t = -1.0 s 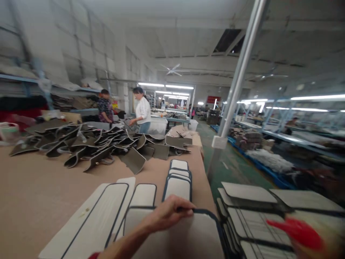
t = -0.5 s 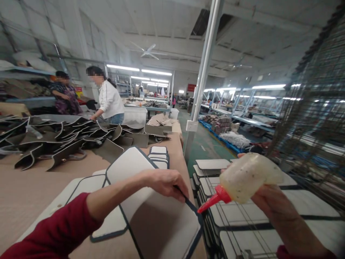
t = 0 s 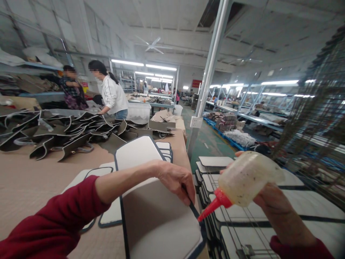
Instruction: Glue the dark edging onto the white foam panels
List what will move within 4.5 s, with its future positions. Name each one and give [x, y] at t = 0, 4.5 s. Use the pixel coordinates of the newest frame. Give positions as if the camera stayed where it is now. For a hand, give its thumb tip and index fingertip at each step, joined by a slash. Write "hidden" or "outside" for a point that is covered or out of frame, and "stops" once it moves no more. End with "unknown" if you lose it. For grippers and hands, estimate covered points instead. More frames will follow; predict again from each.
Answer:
white foam panel with dark edging: [155, 205] [131, 191]
left hand: [188, 207]/[191, 216] [160, 156]/[158, 160]

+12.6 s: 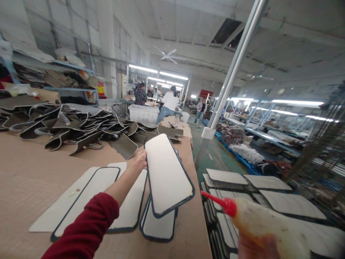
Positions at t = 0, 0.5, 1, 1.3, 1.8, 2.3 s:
white foam panel with dark edging: hidden hidden [203, 187] [228, 190] [208, 194] [197, 182]
glue squeeze bottle with red nozzle: [270, 229] [244, 219] [226, 212] [251, 218] [273, 233] [302, 252]

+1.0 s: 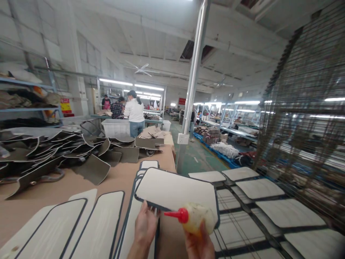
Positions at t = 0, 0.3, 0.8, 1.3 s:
white foam panel with dark edging: [177, 196] [197, 193] [182, 203] [169, 193]
glue squeeze bottle with red nozzle: [197, 218] [219, 216] [236, 225] [258, 236]
left hand: [148, 200]/[150, 192] [171, 233]/[173, 223] [189, 186]/[190, 181] [178, 179]/[186, 174]
right hand: [206, 218]/[202, 212] [226, 216]/[220, 209] unknown

